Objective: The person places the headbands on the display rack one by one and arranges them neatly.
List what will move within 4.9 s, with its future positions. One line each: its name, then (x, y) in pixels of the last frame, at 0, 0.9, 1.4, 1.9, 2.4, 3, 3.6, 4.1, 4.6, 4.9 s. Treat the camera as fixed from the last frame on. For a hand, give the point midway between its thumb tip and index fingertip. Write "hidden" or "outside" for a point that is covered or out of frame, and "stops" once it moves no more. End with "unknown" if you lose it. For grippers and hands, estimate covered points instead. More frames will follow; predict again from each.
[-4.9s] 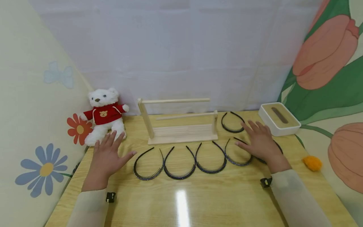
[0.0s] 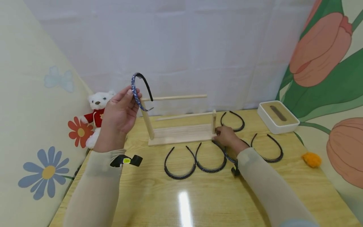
blue rhinestone headband: hidden (147, 101) (151, 107) stops

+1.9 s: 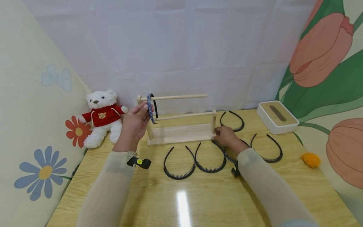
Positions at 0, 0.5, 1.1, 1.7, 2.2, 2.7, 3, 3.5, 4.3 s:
left hand: (137, 103) (138, 103) (138, 103) (135, 106) (132, 113) (139, 137) (141, 139) stops

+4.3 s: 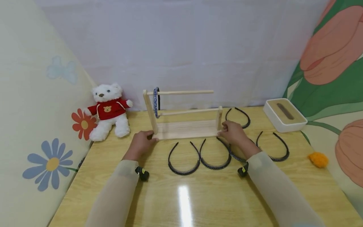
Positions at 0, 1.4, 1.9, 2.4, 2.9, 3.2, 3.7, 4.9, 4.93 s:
dark toothed headband: (184, 161) (196, 139) (239, 110) (235, 94) (210, 98) (193, 101) (175, 101) (165, 102) (165, 102)
right hand: (207, 128) (187, 143) (232, 106) (226, 91) (201, 94) (183, 98) (164, 99) (153, 99) (153, 99)

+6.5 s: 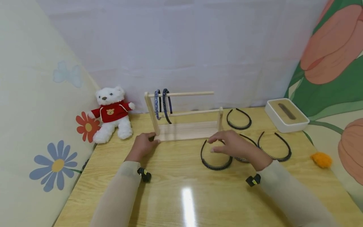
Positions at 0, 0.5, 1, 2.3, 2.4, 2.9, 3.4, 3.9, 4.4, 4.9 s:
dark toothed headband: (216, 158) (217, 158) (212, 159) (235, 118) (242, 112) (241, 98) (221, 91) (205, 98) (185, 102) (175, 104)
right hand: (197, 145) (212, 164) (209, 166) (233, 118) (241, 112) (234, 94) (215, 87) (196, 95) (174, 99) (164, 100)

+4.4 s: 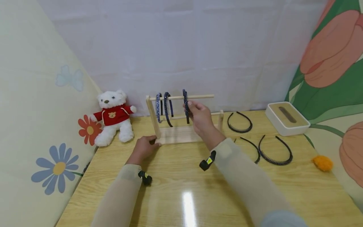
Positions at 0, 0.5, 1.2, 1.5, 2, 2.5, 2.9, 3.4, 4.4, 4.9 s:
dark toothed headband: (186, 105) (177, 106) stops
blue rhinestone headband: (248, 152) (248, 152) (248, 152) (248, 152) (248, 152) (248, 152) (248, 152) (248, 152) (246, 153) (232, 160)
right hand: (176, 102) (166, 103) (165, 103) (165, 102) (165, 102) (165, 103) (165, 103) (171, 107) (238, 159) (225, 168)

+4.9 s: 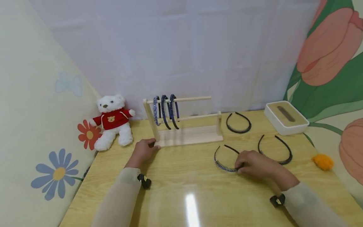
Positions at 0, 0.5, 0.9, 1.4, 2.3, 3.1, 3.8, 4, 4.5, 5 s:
blue rhinestone headband: (229, 161) (238, 136) (247, 116) (251, 115) (224, 95) (215, 104) (190, 108) (187, 108) (185, 108) (184, 107)
right hand: (224, 169) (231, 136) (243, 116) (241, 112) (219, 89) (206, 98) (180, 103) (177, 103) (174, 103) (174, 103)

